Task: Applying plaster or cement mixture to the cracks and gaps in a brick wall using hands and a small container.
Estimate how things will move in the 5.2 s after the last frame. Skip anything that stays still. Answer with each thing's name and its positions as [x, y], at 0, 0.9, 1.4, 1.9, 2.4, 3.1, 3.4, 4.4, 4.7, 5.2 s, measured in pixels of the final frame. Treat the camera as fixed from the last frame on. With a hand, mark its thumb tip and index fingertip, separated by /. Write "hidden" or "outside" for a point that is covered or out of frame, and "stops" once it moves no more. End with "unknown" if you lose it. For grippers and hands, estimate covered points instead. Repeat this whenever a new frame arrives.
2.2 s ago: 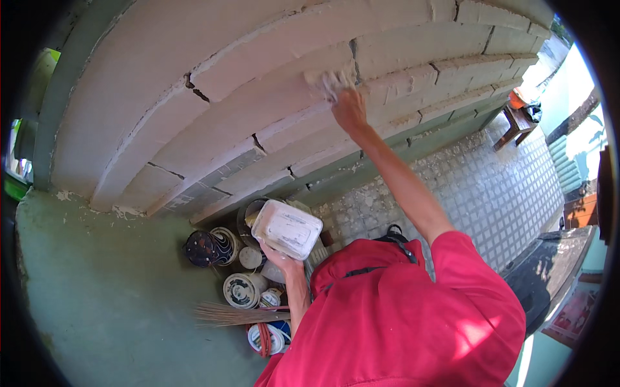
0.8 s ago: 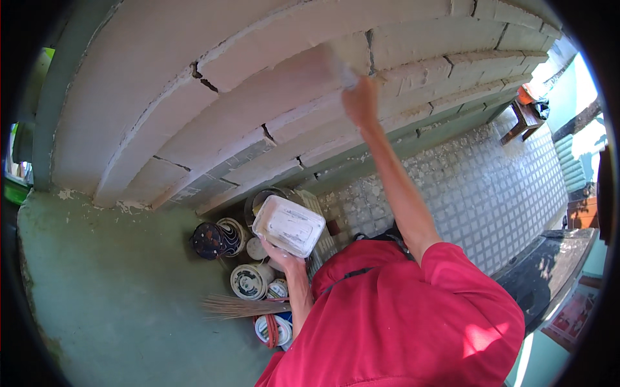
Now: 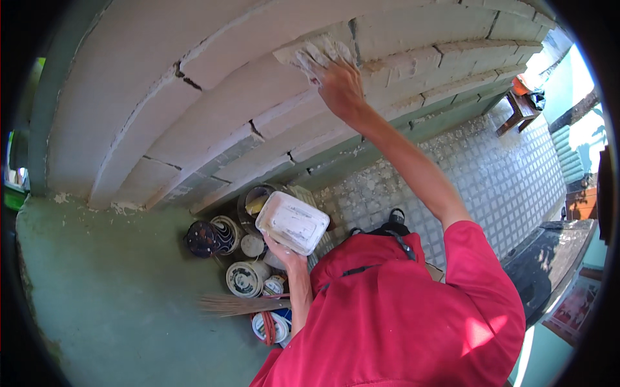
white rectangular plastic container: [293, 223] [280, 225] [281, 228] [280, 231] [281, 228] [282, 232] [280, 238] [276, 232] [276, 236] [274, 244]
plaster-covered scraper: [315, 59] [313, 85] [310, 99] [319, 80] [319, 95] [317, 87] [304, 82] [342, 49] [276, 72] [321, 64]
left hand: [262, 231]/[271, 213] [253, 232]/[262, 214] [253, 237]/[262, 219] [252, 244]/[260, 225] [251, 239]/[260, 220] [253, 245]/[262, 225] [253, 247]/[262, 228] [247, 244]/[256, 226] [248, 247]/[256, 228] [247, 256]/[255, 237]
right hand: [313, 76]/[301, 57] [316, 105]/[304, 88] [320, 117]/[312, 105] [307, 76]/[302, 69] [317, 82]/[317, 77] [315, 82]/[315, 79] [313, 82]/[310, 78] [332, 73]/[330, 60] [280, 93]/[279, 79] [319, 85]/[317, 69]

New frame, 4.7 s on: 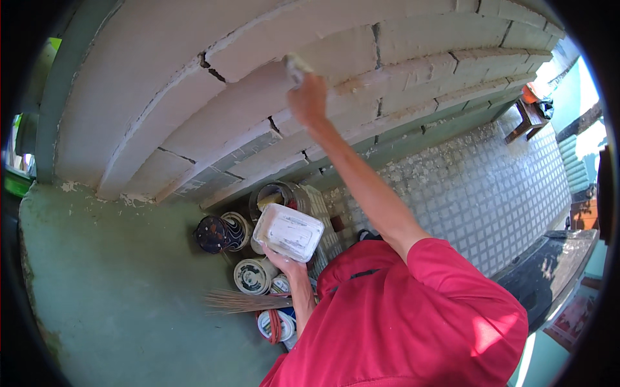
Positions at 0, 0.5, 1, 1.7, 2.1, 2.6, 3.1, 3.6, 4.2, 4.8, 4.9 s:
white rectangular plastic container: [289, 232] [287, 241] [289, 240] [303, 242] [303, 244] [268, 244] [267, 243] [269, 241] [271, 246] hidden hidden
plaster-covered scraper: [297, 70] [342, 64] [340, 94] [335, 123] [306, 81] [313, 100] [319, 103] [316, 96] [324, 92] [316, 79] [306, 74]
left hand: [260, 242]/[269, 224] [259, 251]/[267, 233] [259, 254]/[267, 234] [276, 258]/[281, 239] [276, 259]/[282, 241] [242, 257]/[249, 239] [239, 254]/[247, 236] [242, 254]/[249, 235] [244, 257]/[252, 239] unknown
right hand: [301, 91]/[300, 77] [339, 85]/[338, 69] [338, 110]/[336, 100] [348, 131]/[339, 122] [318, 94]/[296, 79] [324, 120]/[311, 108] [330, 116]/[318, 105] [311, 96]/[314, 92] [314, 89]/[319, 88] [307, 87]/[308, 81] [301, 88]/[300, 81]

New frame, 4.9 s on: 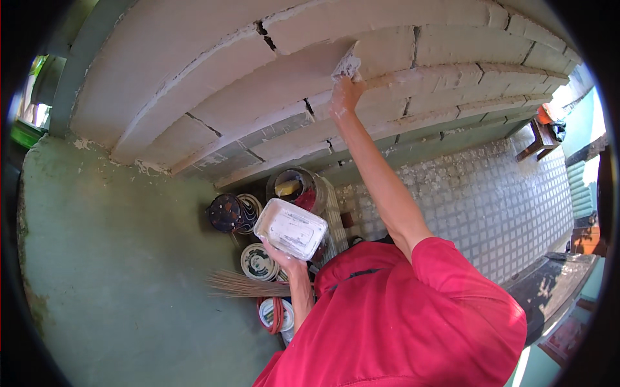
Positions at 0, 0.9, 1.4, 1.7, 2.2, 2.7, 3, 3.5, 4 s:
plaster-covered scraper: [348, 63] [370, 58] [331, 78] [346, 62] [337, 71] [325, 71] [333, 98] [324, 101] [379, 59]
right hand: [341, 75]/[342, 69] [355, 80]/[354, 68] [331, 94]/[320, 75] [350, 77]/[332, 63] [341, 86]/[322, 71] [328, 87]/[318, 81] [342, 107]/[326, 95] [336, 110]/[331, 107] [377, 74]/[375, 67]

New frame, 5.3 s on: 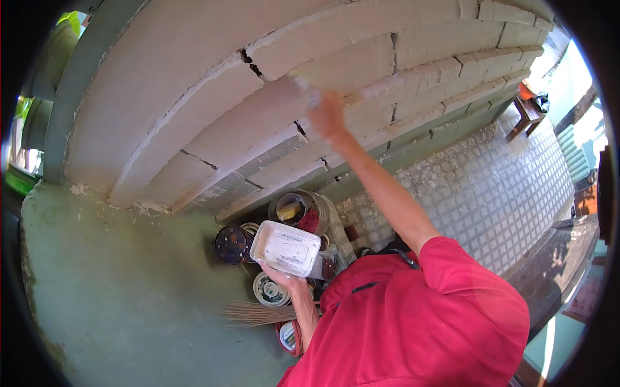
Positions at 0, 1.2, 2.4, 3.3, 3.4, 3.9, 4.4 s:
plaster-covered scraper: [310, 87] [325, 116] [329, 107] [322, 104] [330, 117] [330, 91] [317, 97]
left hand: [258, 262]/[265, 243] [261, 263]/[268, 245] [258, 250]/[266, 232] [264, 261]/[271, 244] [265, 257]/[272, 240] [263, 262]/[270, 245] [255, 269]/[262, 251]
right hand: [317, 101]/[311, 89] [337, 110]/[331, 107] [327, 101]/[326, 101] [323, 95]/[320, 92] [330, 109]/[328, 106] [335, 95]/[332, 89] [310, 112]/[316, 107]

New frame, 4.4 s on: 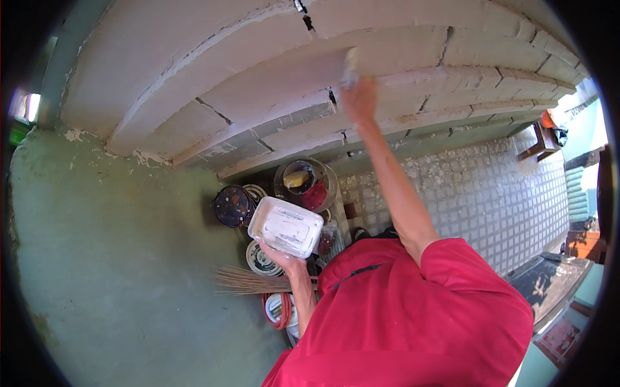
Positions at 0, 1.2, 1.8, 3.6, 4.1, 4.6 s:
white rectangular plastic container: [286, 227] [384, 183] [509, 178] [573, 145] [565, 128] [558, 122]
plaster-covered scraper: [351, 69] [420, 192] [528, 200] [585, 152] [570, 145] [555, 120]
left hand: [255, 240]/[264, 221] [357, 173]/[370, 165] [504, 157]/[505, 159] [571, 131]/[571, 138] [562, 118]/[562, 122] [554, 112]/[553, 115]
right hand: [341, 83]/[348, 79] [427, 190]/[425, 180] [531, 200]/[530, 195] [587, 156]/[586, 153] [573, 147]/[571, 145] [557, 122]/[555, 121]

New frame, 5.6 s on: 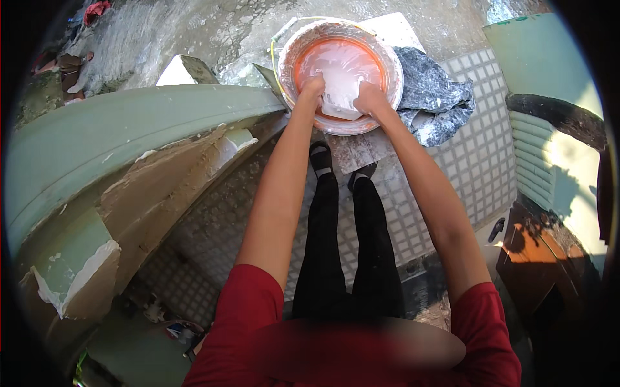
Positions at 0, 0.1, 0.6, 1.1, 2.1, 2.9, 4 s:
white rectangular plastic container: [342, 94] [349, 96] [355, 101] [343, 87] [359, 111] [358, 105] [358, 104]
orange plaster-stained bucket: [340, 76] [340, 76] [340, 76] [333, 76] [360, 107] stops
left hand: [318, 72]/[326, 81] [320, 66]/[322, 76] [324, 77]/[326, 81] [330, 82]/[325, 89] [338, 113]/[334, 116] [345, 116]/[339, 114] [344, 121]/[339, 118]
right hand: [358, 101]/[360, 97] [360, 97]/[362, 95] [357, 89]/[364, 86] [381, 91]/[388, 91] [397, 155]/[396, 154] [367, 111]/[368, 113] [374, 107]/[381, 102]

